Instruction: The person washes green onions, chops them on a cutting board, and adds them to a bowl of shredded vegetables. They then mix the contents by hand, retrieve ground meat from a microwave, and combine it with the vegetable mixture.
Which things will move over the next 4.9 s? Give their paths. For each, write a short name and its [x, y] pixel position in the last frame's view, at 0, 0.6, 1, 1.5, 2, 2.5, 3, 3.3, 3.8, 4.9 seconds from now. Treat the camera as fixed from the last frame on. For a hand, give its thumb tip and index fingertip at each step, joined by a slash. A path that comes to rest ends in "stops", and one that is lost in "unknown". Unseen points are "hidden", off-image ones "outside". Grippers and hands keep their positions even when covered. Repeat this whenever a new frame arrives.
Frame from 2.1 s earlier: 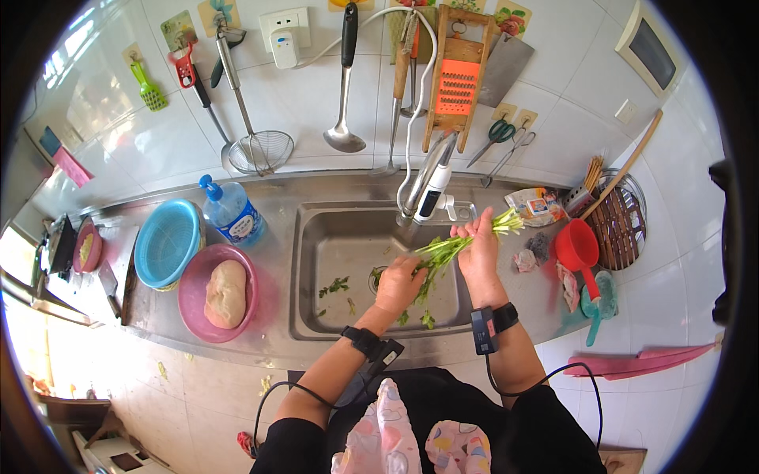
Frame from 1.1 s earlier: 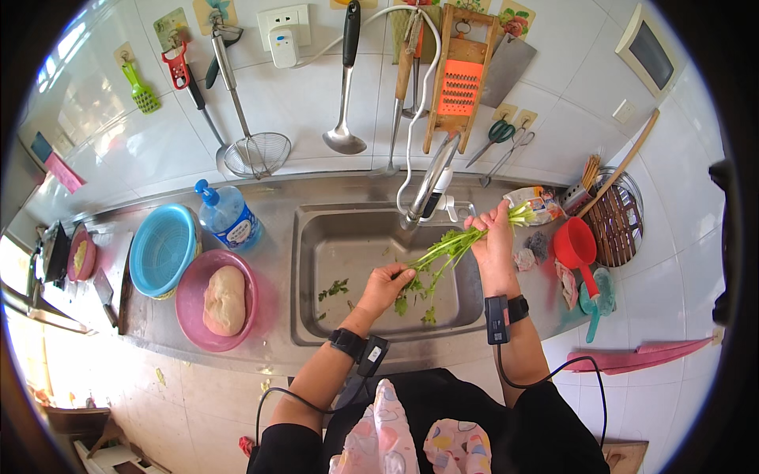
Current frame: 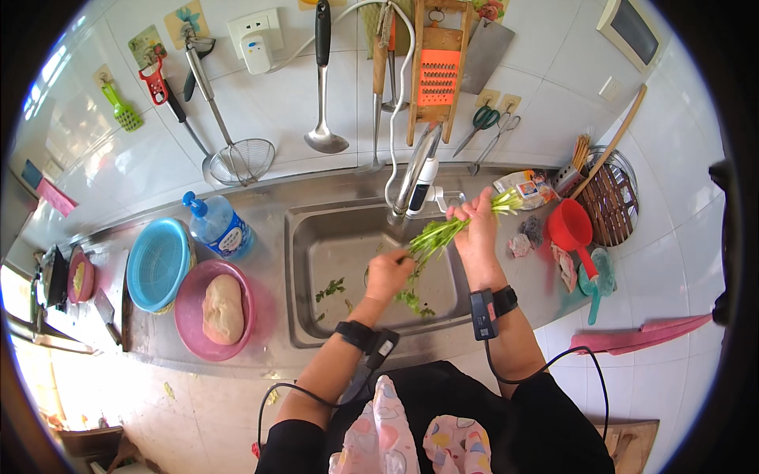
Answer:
bunch of leafy green stalks: [453, 226] [459, 220] [463, 216] [469, 218] [460, 239] [457, 247] [480, 248] [475, 263] [452, 255] [407, 271]
left hand: [404, 259]/[406, 259] [409, 285]/[405, 286] [370, 278]/[376, 280] [407, 287]/[408, 290] [416, 266]/[415, 259] [420, 263]/[421, 261] [346, 262]/[350, 260] [335, 286]/[335, 276] [355, 288]/[351, 274] [413, 266]/[422, 272]
right hand: [491, 187]/[480, 209] [501, 184]/[486, 203] [512, 182]/[497, 200] [512, 183]/[499, 204] [476, 201]/[473, 231] [477, 205]/[474, 234] [496, 210]/[492, 236] [493, 223]/[490, 246] [467, 224]/[442, 235] [420, 259]/[403, 252]

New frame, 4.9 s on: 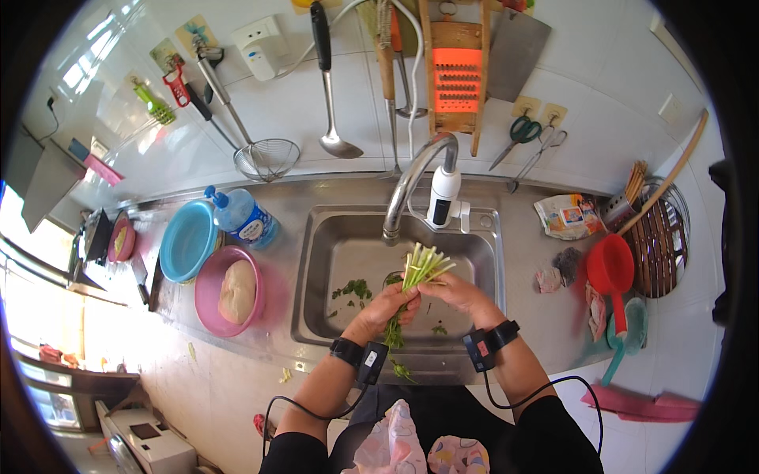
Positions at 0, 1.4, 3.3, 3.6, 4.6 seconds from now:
bunch of leafy green stalks: [407, 290] [393, 275] [265, 288] [172, 371] [153, 430]
left hand: [414, 287]/[423, 294] [400, 259]/[406, 265] [258, 273]/[270, 277] [162, 362]/[169, 364] [148, 421]/[151, 423]
right hand: [422, 281]/[409, 269] [471, 219]/[466, 225] [452, 291]/[448, 286] [268, 338]/[265, 333] [144, 284]/[149, 272]

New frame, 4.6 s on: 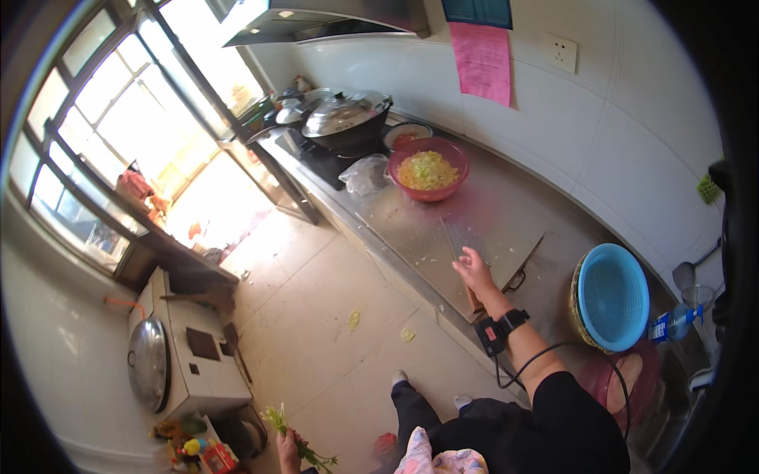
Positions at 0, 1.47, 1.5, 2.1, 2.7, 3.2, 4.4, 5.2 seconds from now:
bunch of leafy green stalks: [292, 441] [408, 208] [410, 208] [424, 219] [424, 226] [409, 214] [436, 223] [434, 226]
cleaver with wooden handle: [460, 251] [460, 251] [467, 245] [482, 259] [428, 223] [426, 217] [459, 241] [455, 233]
left hand: [288, 425]/[291, 429] [413, 214]/[413, 210] [417, 214]/[417, 210] [427, 234]/[435, 217] [423, 236]/[425, 225] [419, 217]/[419, 213] [441, 245]/[454, 229] [443, 241]/[448, 235]
right hand: [452, 263]/[463, 249] [492, 268]/[508, 270] [482, 279]/[501, 274] [472, 315]/[490, 300] [418, 261]/[432, 266] [414, 251]/[425, 258] [444, 279]/[456, 282] [444, 273]/[452, 275]

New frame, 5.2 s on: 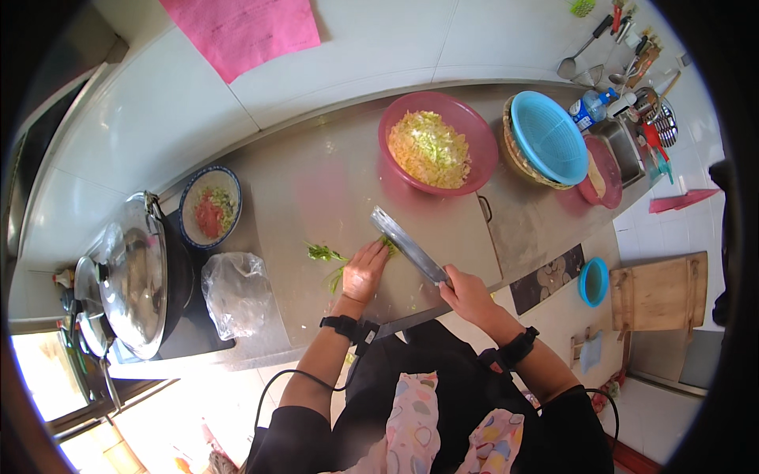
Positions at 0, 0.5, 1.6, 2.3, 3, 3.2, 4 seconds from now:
cleaver with wooden handle: [409, 246] [394, 240] [401, 234] [397, 237] [396, 239] [396, 254] [380, 250]
left hand: [385, 258]/[386, 248] [386, 258]/[388, 251] [388, 263]/[387, 253] [384, 264]/[385, 256] [381, 267]/[384, 259] stops
right hand: [443, 285]/[448, 277] [425, 275]/[431, 267] [432, 275]/[437, 266] [428, 276]/[432, 267] [428, 279]/[432, 270] [430, 289]/[434, 280] [416, 285]/[420, 277]

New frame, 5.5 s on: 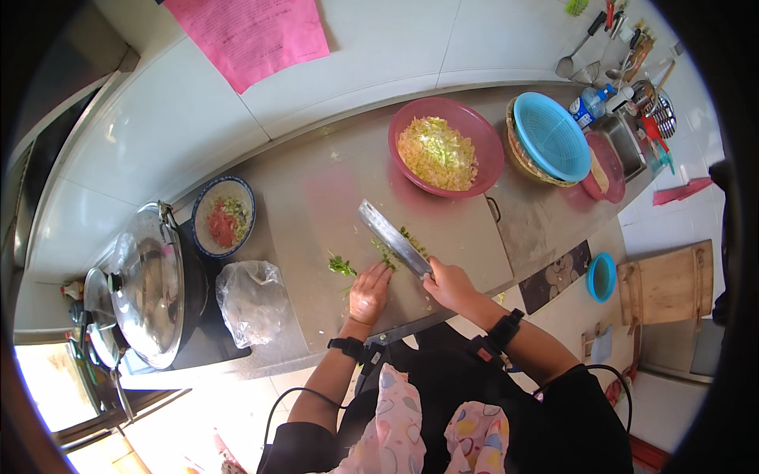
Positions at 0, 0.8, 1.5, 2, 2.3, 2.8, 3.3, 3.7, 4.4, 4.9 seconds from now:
bunch of leafy green stalks: [372, 263] [377, 262] [379, 262] [379, 260] [383, 259] [383, 259] [384, 257] [387, 258] stops
cleaver with wooden handle: [395, 239] [395, 258] [393, 262] [394, 247] [391, 264] [388, 266] [394, 253] [373, 262] [370, 259] [387, 269]
left hand: [386, 279]/[390, 270] [384, 281]/[388, 270] [381, 284]/[385, 273] [381, 285]/[385, 273] [382, 285]/[385, 273] [380, 285]/[383, 276] [379, 283]/[381, 274] [382, 283]/[383, 274] [376, 291]/[379, 281] [378, 285]/[381, 278]
right hand: [427, 277]/[431, 270] [435, 291]/[438, 283] [433, 293]/[437, 287] [430, 281]/[433, 275] [430, 292]/[433, 286] [429, 296]/[431, 288] [431, 285]/[434, 279] [413, 288]/[417, 281] [409, 289]/[413, 281] [428, 295]/[430, 287]

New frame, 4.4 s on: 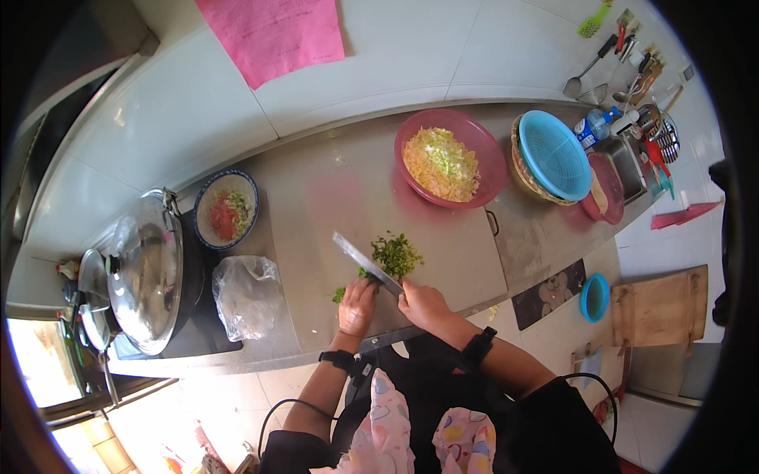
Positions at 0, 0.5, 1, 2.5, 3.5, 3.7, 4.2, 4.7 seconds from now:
cleaver with wooden handle: [368, 263] [384, 274] [389, 261] [373, 252] [373, 275] [368, 276] [370, 280] [367, 273]
left hand: [371, 295]/[375, 285] [374, 289]/[377, 283] [374, 286]/[376, 280] [375, 290]/[376, 282] [371, 294]/[366, 286] [370, 293]/[370, 287] [366, 297]/[364, 291] [361, 301]/[355, 292]
right hand: [404, 295]/[409, 288] [422, 302]/[425, 295] [425, 296]/[429, 287] [405, 287]/[410, 280] [415, 300]/[420, 295] [407, 300]/[411, 295] [411, 302]/[416, 296] [408, 297]/[413, 292]

